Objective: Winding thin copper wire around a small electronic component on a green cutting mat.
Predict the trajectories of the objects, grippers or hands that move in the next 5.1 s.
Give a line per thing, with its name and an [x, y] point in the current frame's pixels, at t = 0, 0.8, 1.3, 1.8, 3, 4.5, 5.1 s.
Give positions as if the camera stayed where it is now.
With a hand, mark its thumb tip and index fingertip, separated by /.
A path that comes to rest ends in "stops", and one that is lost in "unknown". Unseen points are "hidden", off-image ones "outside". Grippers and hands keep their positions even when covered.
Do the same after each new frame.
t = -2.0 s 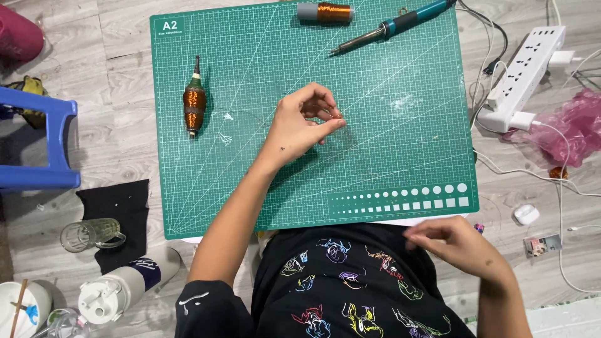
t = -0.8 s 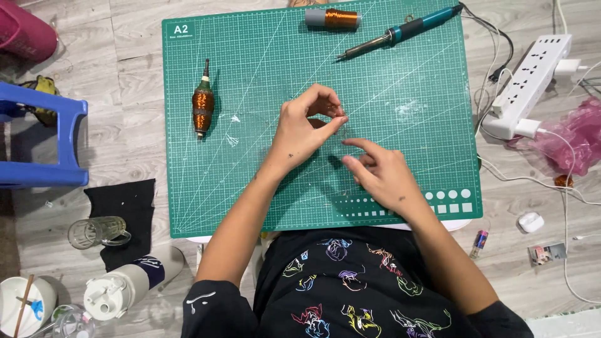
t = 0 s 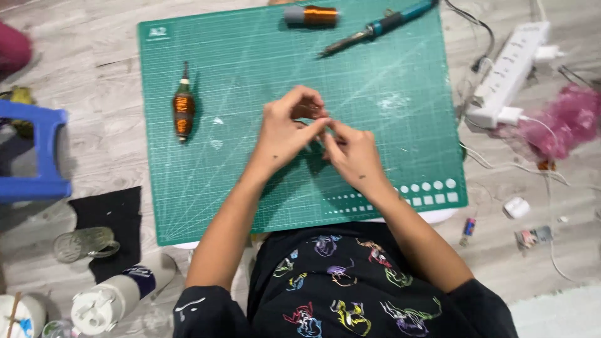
thin copper wire strand: [327, 126] [324, 114] [337, 114] [343, 101] [327, 105] [352, 95] [360, 100]
left hand: [325, 120]/[322, 105] [326, 111]/[317, 97] [321, 109]/[324, 92] [317, 90]/[313, 88] [317, 111]/[317, 101] [286, 98]/[291, 84] [280, 102]/[283, 96]
right hand: [325, 137]/[317, 128] [366, 180]/[365, 158] [373, 133]/[362, 128] [400, 128]/[380, 122] [340, 106]/[339, 97] [396, 105]/[391, 96] [450, 116]/[448, 111]

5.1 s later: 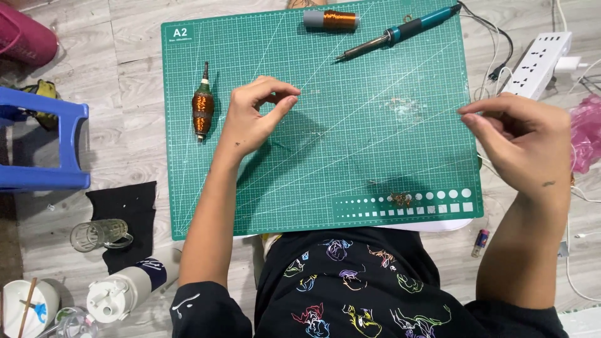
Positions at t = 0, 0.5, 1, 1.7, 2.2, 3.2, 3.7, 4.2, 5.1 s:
thin copper wire strand: [376, 100] [376, 104] [388, 118] [434, 106] [367, 90] [359, 81] [356, 79] [347, 78] [348, 78]
tangled copper wire clump: [401, 199] [401, 199] [401, 199] [401, 199] [437, 176] [435, 166] stops
left hand: [296, 99]/[299, 93] [272, 105]/[279, 91] [286, 120]/[285, 115] [391, 139]/[395, 84] [319, 69]/[323, 80] [299, 59]/[306, 68] [294, 58]/[302, 66] [289, 59]/[296, 64] [297, 66]/[302, 69]
right hand: [467, 118]/[465, 113] [495, 117]/[497, 109] [520, 128]/[527, 117] [527, 147]/[533, 138] outside outside outside outside outside

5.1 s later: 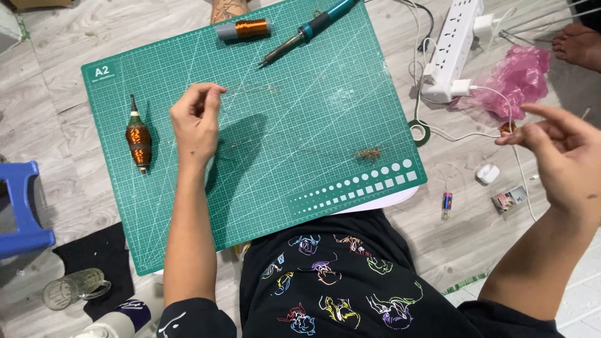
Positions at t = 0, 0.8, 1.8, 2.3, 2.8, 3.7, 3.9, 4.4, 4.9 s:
thin copper wire strand: [268, 90] [252, 156] [259, 140] [250, 124] [265, 125] [275, 124] [276, 124] [268, 152] [270, 180]
left hand: [219, 89]/[225, 90] [252, 185]/[259, 189] [248, 165]/[243, 136] [226, 124]/[230, 119] [247, 129]/[241, 106] [271, 150]/[269, 132] [266, 144]/[269, 132] [250, 165]/[250, 156] [284, 217]/[282, 204]
right hand: [526, 129]/[527, 106] [292, 183]/[277, 142] [274, 139]/[274, 140] [284, 121]/[281, 124] [288, 121]/[285, 122] [285, 114]/[280, 110] [288, 115]/[281, 110] [291, 158]/[280, 150] [280, 159]/[275, 154]

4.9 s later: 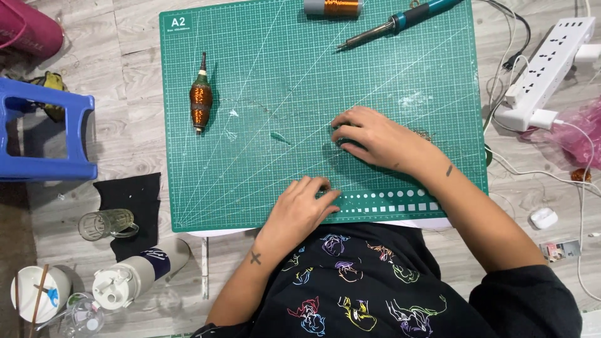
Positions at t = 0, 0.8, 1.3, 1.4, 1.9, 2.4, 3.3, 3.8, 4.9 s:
thin copper wire strand: [331, 164] [316, 171] [301, 151] [301, 150] [317, 139] [326, 138] [342, 147] [336, 151] [308, 145]
left hand: [336, 205]/[338, 191] [294, 169]/[287, 170] [270, 136]/[273, 140] [264, 137]/[268, 140] [309, 143]/[307, 142] [315, 141]/[313, 141] [290, 138]/[290, 136] [287, 138]/[290, 137] [287, 151]/[277, 130]
right hand: [345, 146]/[341, 139] [346, 136]/[342, 132] [353, 139]/[338, 129] [355, 140]/[339, 130] [338, 155]/[328, 132] [339, 142]/[336, 128] [508, 221]/[513, 209] [498, 198]/[495, 186] [348, 135]/[347, 119]

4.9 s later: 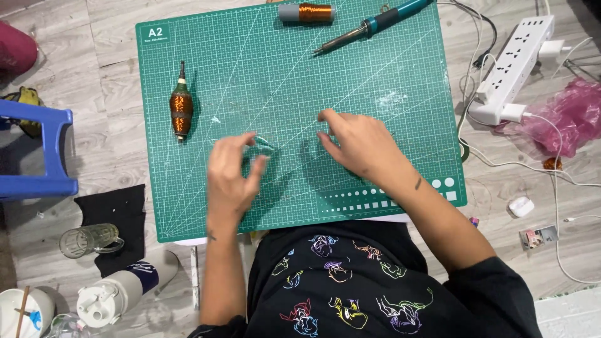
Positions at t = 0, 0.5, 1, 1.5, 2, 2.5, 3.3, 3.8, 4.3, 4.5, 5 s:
thin copper wire strand: [286, 146] [286, 146] [249, 107] [256, 108] [258, 104] [262, 102] [269, 101] [276, 106] [282, 112] [283, 113] [282, 105]
left hand: [266, 153]/[256, 133] [253, 137]/[248, 109] [229, 122]/[245, 106] [241, 112]/[240, 108] [230, 108]/[240, 101] [240, 120]/[241, 101] [256, 121]/[256, 113] [253, 122]/[254, 122] [253, 129]/[257, 126] [256, 130]/[257, 127] [250, 129]/[249, 130]
right hand: [326, 135]/[324, 119] [281, 126]/[275, 103] [269, 111]/[262, 106] [282, 114]/[281, 118] [282, 106]/[281, 105] [285, 102]/[281, 100] [287, 92]/[284, 89] [326, 95]/[313, 78] [328, 107]/[315, 94] [325, 104]/[312, 91] [325, 91]/[307, 80]

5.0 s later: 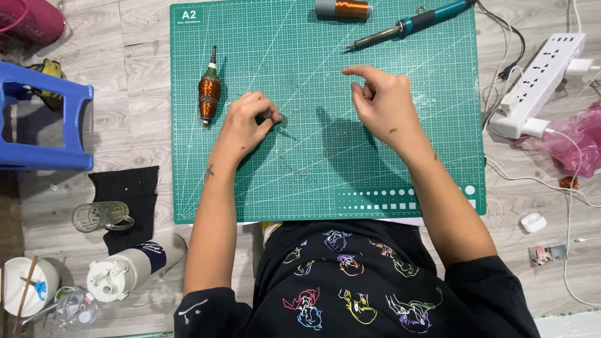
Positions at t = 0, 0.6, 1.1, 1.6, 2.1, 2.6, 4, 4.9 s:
thin copper wire strand: [315, 97] [326, 106] [347, 99] [369, 108] [320, 113] [284, 104] [283, 104] [280, 108]
tangled copper wire clump: [415, 135] [415, 135] [395, 124] [413, 116] [438, 126] stops
left hand: [276, 119]/[275, 120] [263, 96]/[268, 101] [241, 83]/[248, 81] [260, 94]/[263, 90] [280, 106]/[280, 107] [278, 107]/[278, 109] [274, 103]/[275, 102] [276, 102]/[280, 100]
right hand: [358, 86]/[342, 74] [394, 111]/[382, 105] [451, 115]/[444, 108] [493, 127]/[485, 126] [370, 140]/[358, 122] [289, 110]/[275, 87] [291, 107]/[287, 104] [289, 111]/[291, 109]

